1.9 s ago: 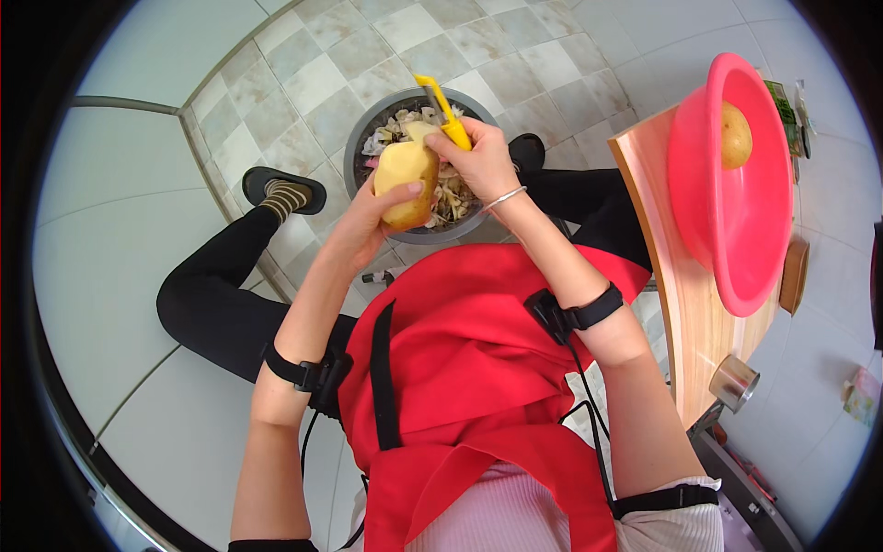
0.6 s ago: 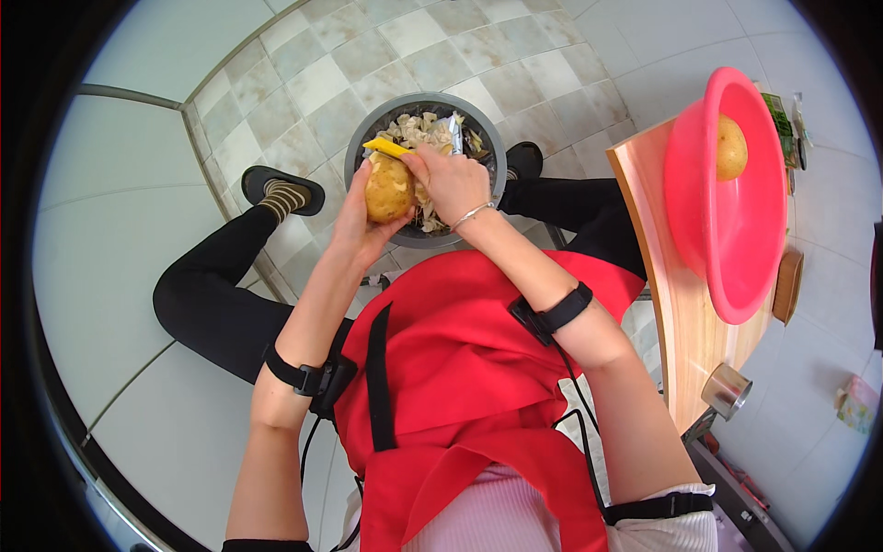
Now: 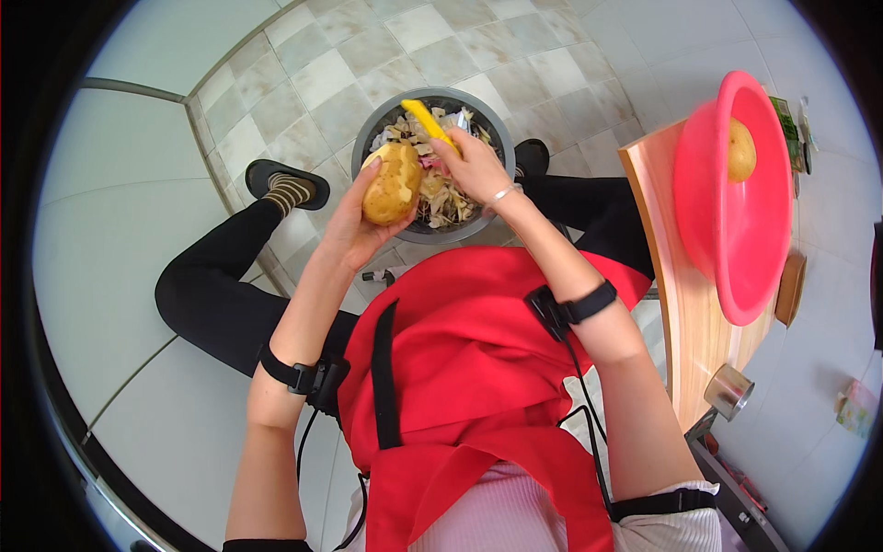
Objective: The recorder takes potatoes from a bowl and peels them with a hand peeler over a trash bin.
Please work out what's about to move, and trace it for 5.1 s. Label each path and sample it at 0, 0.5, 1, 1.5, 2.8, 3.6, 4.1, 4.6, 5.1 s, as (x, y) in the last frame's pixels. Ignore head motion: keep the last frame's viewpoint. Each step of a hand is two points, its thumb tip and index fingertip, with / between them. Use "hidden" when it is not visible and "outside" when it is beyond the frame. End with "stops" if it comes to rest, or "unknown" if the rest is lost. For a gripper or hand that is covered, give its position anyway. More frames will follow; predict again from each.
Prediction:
partly peeled potato: (392, 185) (395, 181) (423, 192) (396, 189) (394, 192) (406, 193) (402, 199) (407, 199) (397, 187)
yellow hand peeler: (432, 127) (402, 184) (437, 147) (415, 162) (412, 154) (421, 155) (411, 165) (432, 140) (404, 186)
left hand: (374, 160)/(400, 165) (360, 158)/(400, 157) (391, 158)/(430, 168) (367, 161)/(403, 164) (368, 161)/(400, 166) (374, 159)/(407, 166) (376, 165)/(405, 171) (380, 166)/(412, 177) (364, 162)/(399, 164)
right hand: (432, 143)/(444, 147) (408, 193)/(439, 199) (444, 152)/(464, 167) (424, 171)/(449, 182) (412, 167)/(438, 171) (425, 165)/(453, 175) (416, 178)/(443, 190) (429, 149)/(457, 160) (414, 196)/(443, 205)

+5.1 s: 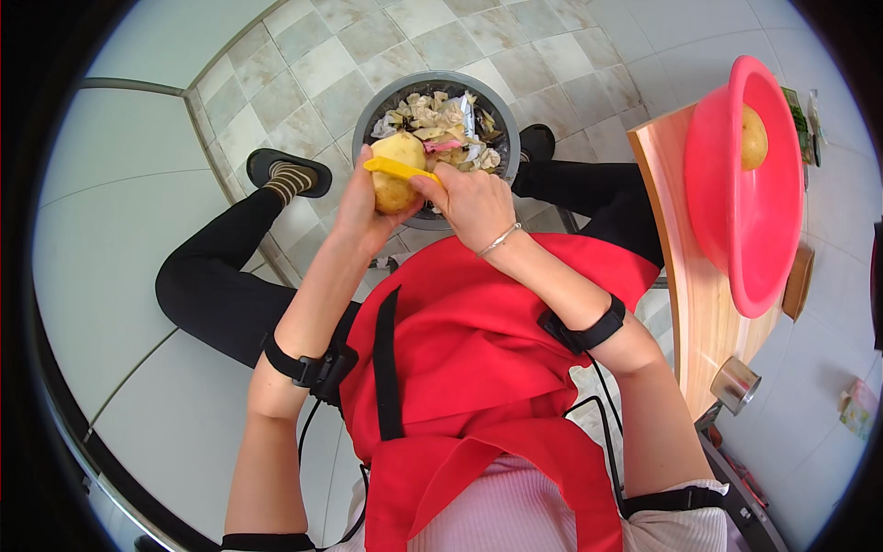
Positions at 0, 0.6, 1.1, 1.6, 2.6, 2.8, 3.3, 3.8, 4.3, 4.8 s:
partly peeled potato: (397, 172) (400, 170) (420, 186) (400, 173) (392, 176) (410, 170) (392, 165) (394, 168) (371, 172) (388, 166)
yellow hand peeler: (404, 171) (402, 171) (438, 135) (447, 111) (412, 141) (443, 156) (450, 129) (409, 145) (388, 130) (444, 130)
left hand: (363, 148)/(400, 150) (366, 144)/(404, 145) (387, 149)/(427, 163) (416, 183)/(409, 155) (416, 184)/(403, 156) (430, 190)/(414, 149) (413, 182)/(395, 143) (421, 177)/(397, 146) (398, 182)/(373, 151) (397, 159)/(401, 139)
right hand: (414, 181)/(445, 190) (413, 184)/(445, 193) (438, 141)/(464, 157) (432, 136)/(432, 137) (422, 151)/(439, 157) (431, 153)/(450, 168) (435, 148)/(450, 155) (419, 158)/(438, 164) (391, 138)/(415, 157) (451, 151)/(461, 143)

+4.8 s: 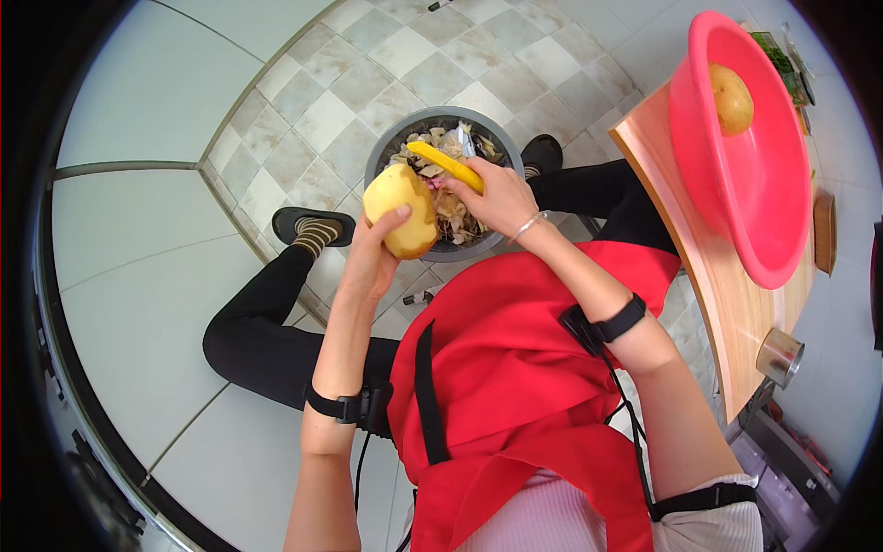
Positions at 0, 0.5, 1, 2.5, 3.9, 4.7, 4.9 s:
yellow hand peeler: (447, 164) (428, 220) (409, 194) (411, 207) (412, 196) (414, 173) (429, 159)
left hand: (405, 203)/(408, 182) (383, 187)/(421, 182) (372, 191)/(402, 184) (370, 187)/(406, 186) (380, 195)/(412, 194) stops
right hand: (457, 183)/(466, 173) (434, 227)/(464, 231) (415, 202)/(447, 208) (417, 209)/(443, 219) (414, 202)/(448, 203) (427, 207)/(441, 197) (438, 192)/(452, 191)

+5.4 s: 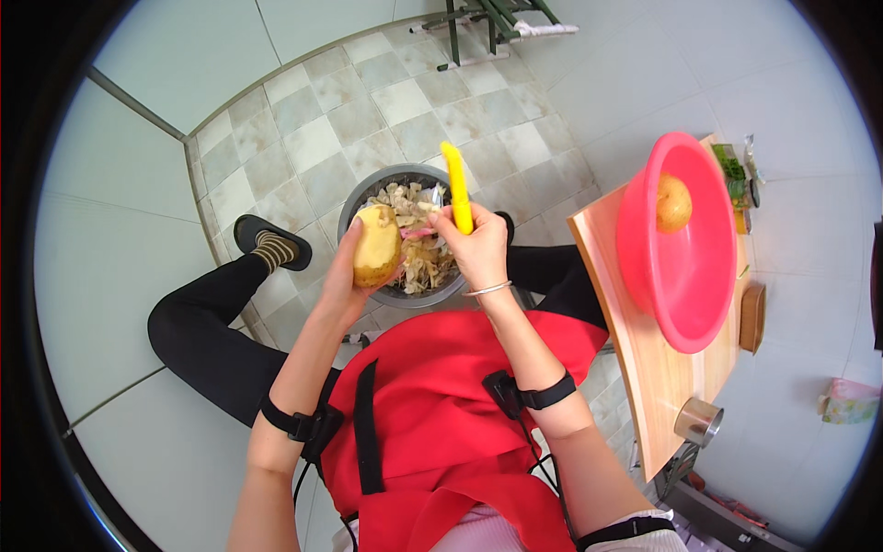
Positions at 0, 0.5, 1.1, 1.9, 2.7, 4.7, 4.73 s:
partly peeled potato: (377, 244) (385, 244) (404, 186) (380, 222) (347, 256) (394, 259) (395, 260)
yellow hand peeler: (458, 188) (423, 194) (457, 204) (405, 195) (418, 217) (436, 216) (440, 215)
left hand: (362, 222)/(382, 222) (395, 241)/(378, 213) (398, 163)/(427, 178) (394, 225)/(380, 206) (372, 258)/(334, 233) (417, 278)/(390, 236) (418, 278)/(391, 236)
right hand: (433, 217)/(442, 217) (408, 227)/(417, 222) (441, 227)/(449, 238) (408, 207)/(407, 230) (425, 236)/(419, 256) (419, 242)/(424, 243) (422, 241)/(427, 241)

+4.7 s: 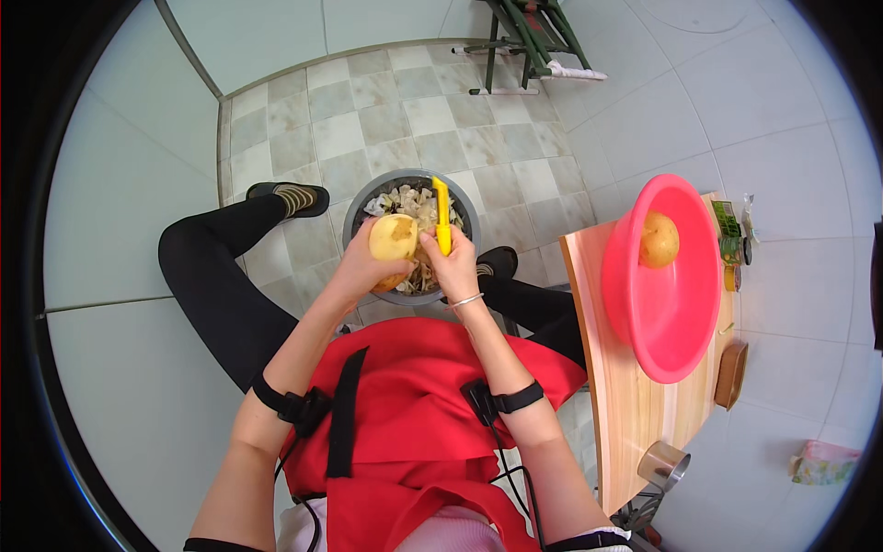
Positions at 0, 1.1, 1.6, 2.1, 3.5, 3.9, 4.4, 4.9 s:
partly peeled potato: (393, 247) (385, 244) (395, 238) (389, 236) (400, 252) (400, 253) (403, 263) (398, 250)
yellow hand peeler: (443, 215) (395, 223) (431, 217) (410, 229) (434, 218) (411, 242) (425, 213) (440, 204)
left hand: (411, 267)/(394, 225) (402, 258)/(387, 223) (405, 267)/(391, 215) (401, 260)/(376, 214) (412, 277)/(412, 228) (412, 274)/(412, 232) (414, 277)/(413, 242) (407, 276)/(404, 224)
right hand: (421, 235)/(425, 238) (396, 229)/(421, 246) (423, 230)/(437, 237) (409, 236)/(425, 246) (441, 228)/(437, 259) (415, 246)/(431, 261) (424, 217)/(446, 236) (419, 223)/(424, 225)

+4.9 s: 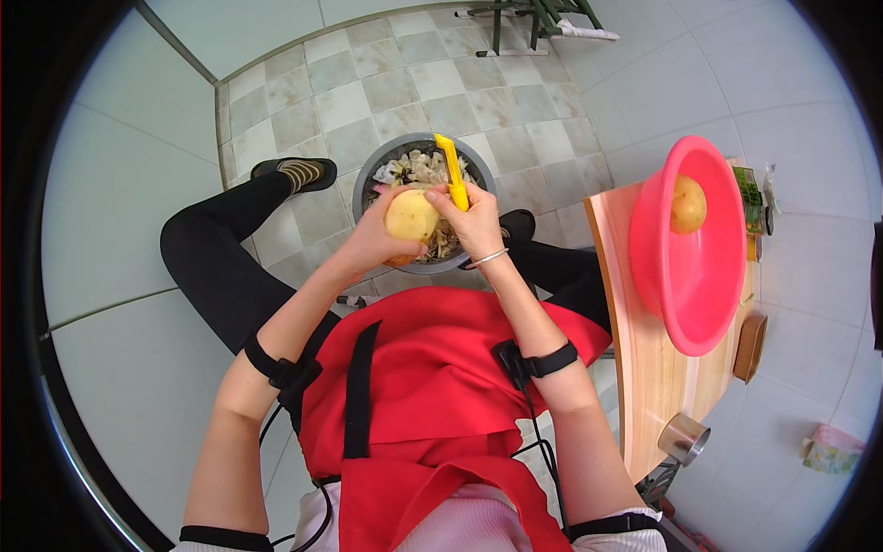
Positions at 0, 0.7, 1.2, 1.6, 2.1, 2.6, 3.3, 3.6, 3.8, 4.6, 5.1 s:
partly peeled potato: (411, 221) (405, 211) (414, 210) (409, 211) (408, 213) (405, 209) (398, 194) (401, 194) (402, 197) (427, 215) (413, 221)
yellow hand peeler: (454, 171) (428, 198) (458, 176) (461, 173) (418, 211) (444, 167) (451, 184) (447, 174) (429, 179) (463, 199) (446, 177)
left hand: (422, 248)/(416, 193) (413, 236)/(397, 178) (417, 242)/(401, 182) (420, 243)/(399, 190) (427, 230)/(413, 195) (419, 234)/(404, 190) (420, 226)/(393, 163) (420, 222)/(396, 160) (419, 224)/(397, 165) (441, 238)/(420, 176) (427, 239)/(416, 191)
right hand: (433, 191)/(438, 194) (431, 200)/(444, 213) (450, 186)/(460, 202) (445, 194)/(451, 191) (422, 216)/(438, 212) (443, 176)/(457, 189) (440, 201)/(448, 191) (457, 185)/(443, 210) (450, 187)/(446, 211) (461, 180)/(436, 189) (456, 194)/(441, 197)

